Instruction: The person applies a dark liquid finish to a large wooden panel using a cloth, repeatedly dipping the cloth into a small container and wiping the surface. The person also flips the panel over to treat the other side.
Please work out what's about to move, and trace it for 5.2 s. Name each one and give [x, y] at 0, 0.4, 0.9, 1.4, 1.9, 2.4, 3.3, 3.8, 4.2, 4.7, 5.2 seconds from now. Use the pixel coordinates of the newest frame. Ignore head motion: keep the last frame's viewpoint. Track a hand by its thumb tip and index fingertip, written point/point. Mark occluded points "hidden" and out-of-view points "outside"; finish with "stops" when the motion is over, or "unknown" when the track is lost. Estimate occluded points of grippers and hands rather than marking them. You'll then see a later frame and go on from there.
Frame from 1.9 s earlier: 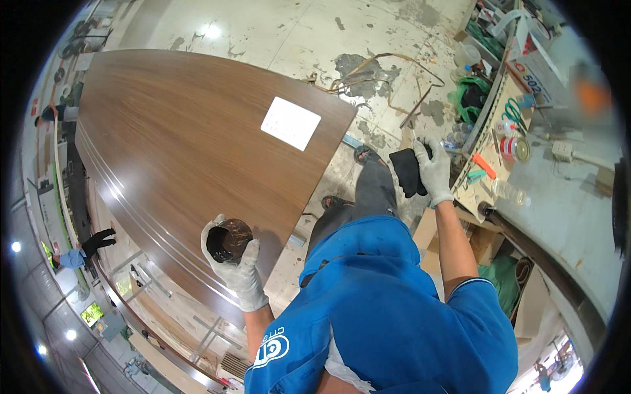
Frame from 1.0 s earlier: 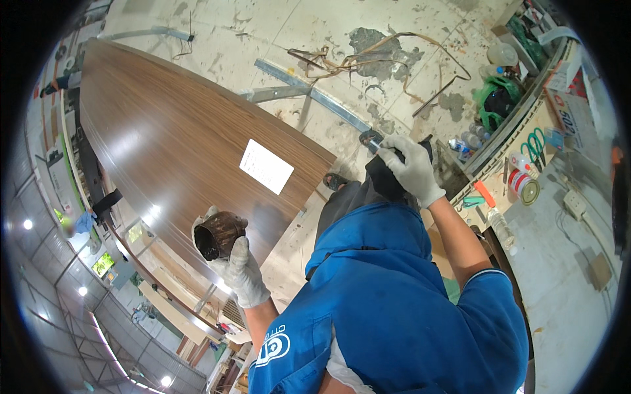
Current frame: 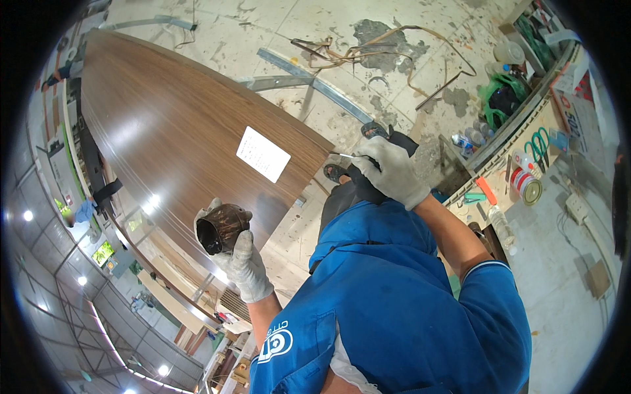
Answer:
black cloth: [383, 167] [384, 166] [383, 167] [388, 171] [385, 172] [381, 179] [355, 193] [387, 167] [399, 126] [391, 137] [393, 129]
right hand: [357, 160]/[360, 154] [356, 159]/[360, 152] [357, 163]/[361, 156] [358, 167]/[359, 164] [353, 168]/[355, 164] [352, 165]/[353, 162] [343, 166]/[344, 161] [364, 150]/[363, 143] [360, 144]/[356, 139] [363, 140]/[356, 136] [357, 139]/[352, 135]

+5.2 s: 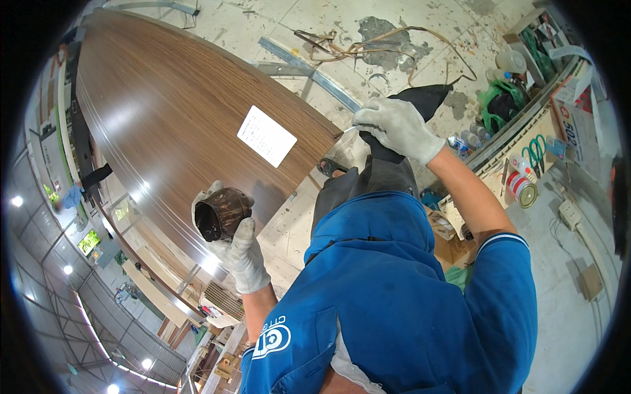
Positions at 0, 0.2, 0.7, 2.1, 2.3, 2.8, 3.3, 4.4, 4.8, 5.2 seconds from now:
small cup of dark brown stain: [222, 214] [221, 214] [219, 214] [218, 217] [218, 227] [221, 242] [210, 239] [212, 226] [228, 235] [251, 232]
black cloth: [402, 120] [396, 129] [386, 128] [404, 125] [398, 108] [374, 101] [379, 107] [399, 133] [410, 129] [416, 139]
thin white applicator swab: [345, 131] [350, 133] [344, 108] [400, 78] [392, 59] [360, 52] [363, 62] [356, 122] [373, 111] [388, 122]
left hand: [252, 221]/[202, 192] [251, 221]/[201, 193] [248, 220]/[199, 193] [247, 224]/[197, 196] [249, 230]/[199, 208] [246, 242]/[205, 229] [231, 242]/[191, 224] [238, 232]/[189, 206] [253, 233]/[208, 220] [278, 224]/[235, 217]
right hand: [365, 128]/[360, 123] [363, 129]/[359, 124] [356, 114]/[354, 108] [403, 90]/[405, 88] [396, 72]/[398, 70] [363, 65]/[367, 63] [368, 74]/[371, 71] [372, 122]/[368, 115] [388, 112]/[386, 105] [396, 121]/[398, 114]

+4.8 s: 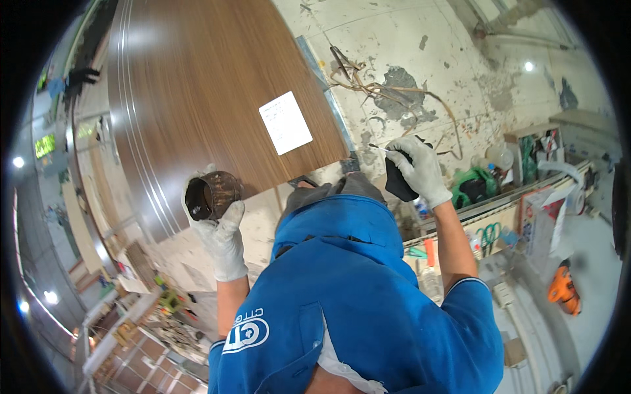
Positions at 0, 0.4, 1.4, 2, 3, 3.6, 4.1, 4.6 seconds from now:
small cup of dark brown stain: [213, 195] [231, 202] [248, 181] [248, 189] [233, 185] [228, 178] [226, 188] [227, 194]
black cloth: [402, 175] [403, 185] [400, 172] [398, 178] [399, 174] [387, 170] [389, 177] [385, 183]
thin white applicator swab: [380, 148] [387, 162] [392, 160] [388, 158] [388, 156] [358, 160] stops
left hand: [241, 202]/[197, 171] [262, 206]/[220, 181] [274, 185]/[237, 160] [275, 196]/[237, 169] [264, 193]/[225, 163] [257, 190]/[218, 154] [254, 197]/[215, 164] [258, 204]/[215, 169]
right hand: [392, 154]/[392, 148] [395, 164]/[398, 159] [399, 161]/[397, 155] [397, 160]/[396, 154] [395, 161]/[398, 156] [372, 166]/[373, 157] stops

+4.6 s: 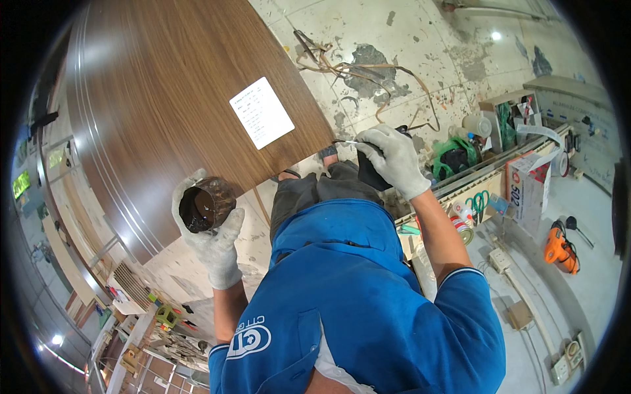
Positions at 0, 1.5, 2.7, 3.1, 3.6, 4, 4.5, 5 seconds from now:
small cup of dark brown stain: [207, 205] hidden [205, 216] [206, 212] [202, 214] [204, 210] [199, 233] [197, 237]
black cloth: [376, 165] [370, 173] [367, 183] [367, 178] [360, 149] [375, 128] [271, 124] [251, 69]
thin white applicator swab: [347, 142] [347, 143] [346, 151] [358, 148] [367, 115] [399, 63] [250, 77] [217, 60]
right hand: [361, 148]/[362, 139] [360, 154]/[360, 145] [358, 164]/[356, 157] [363, 153]/[364, 147] [366, 129]/[371, 124] [395, 81]/[395, 79] [253, 82]/[256, 73] [228, 59]/[226, 56]

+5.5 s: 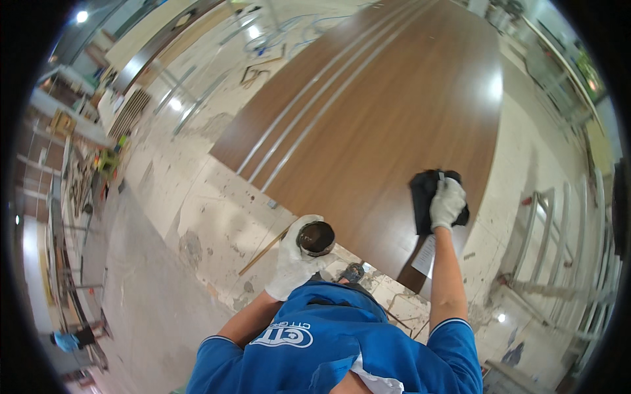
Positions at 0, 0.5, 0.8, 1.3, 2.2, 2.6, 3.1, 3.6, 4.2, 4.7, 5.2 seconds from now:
small cup of dark brown stain: [315, 238] [220, 197] [200, 184] [221, 166] [364, 281] [356, 361] [333, 376] stops
black cloth: [434, 200] [282, 180] [361, 173] [320, 184] [371, 314] [318, 347] [311, 343] [321, 354] [324, 355] [324, 356] [313, 346]
thin white applicator swab: [441, 177] [262, 163] [370, 149] [380, 216] [386, 327] [319, 367] [311, 361] [327, 372] [333, 374] stops
left hand: [336, 258]/[318, 221] [239, 214]/[227, 188] [216, 199]/[207, 176] [232, 189]/[230, 159] [349, 287]/[384, 265] [343, 355]/[365, 360] [327, 368]/[339, 377] [332, 362]/[344, 367] [328, 363]/[333, 359] [328, 363]/[330, 359] [320, 357]/[332, 354]
right hand: [444, 181]/[446, 183] [278, 166]/[279, 162] [370, 149]/[375, 153] [329, 172]/[328, 170] [377, 325]/[375, 324] [314, 359]/[309, 355] [306, 352]/[303, 348] [321, 361]/[319, 358] [324, 363]/[322, 359] [326, 365]/[326, 360] [315, 353]/[319, 346]

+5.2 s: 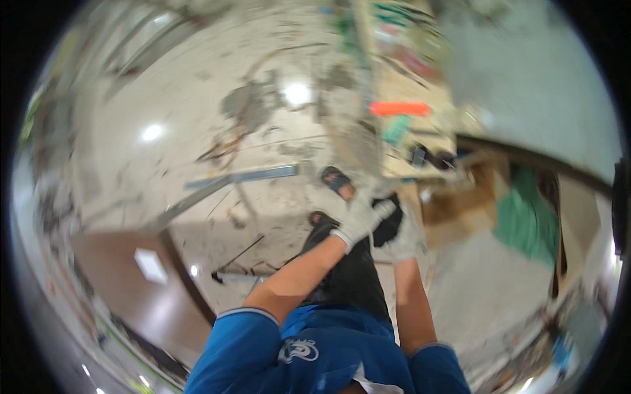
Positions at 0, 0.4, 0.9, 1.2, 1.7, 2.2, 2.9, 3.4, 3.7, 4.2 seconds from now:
black cloth: [387, 219] [308, 229] [169, 265] [245, 361] [191, 332] [194, 331] [180, 334] [158, 338] [193, 329] [107, 287]
left hand: [393, 207]/[385, 184] [313, 236]/[312, 220] [237, 352]/[229, 346] [281, 374]/[278, 373] [325, 366]/[326, 365] [335, 388]/[335, 386] [265, 380]/[265, 376] [261, 367]/[263, 365] [220, 366]/[222, 365] [179, 345]/[179, 344]
right hand: [400, 201]/[390, 196] [301, 226]/[303, 206] [160, 263]/[149, 255] [246, 360]/[244, 366] [190, 333]/[184, 333] [187, 334]/[179, 328] [178, 335]/[178, 332] [155, 339]/[151, 334] [191, 333]/[192, 331] [108, 289]/[108, 285]

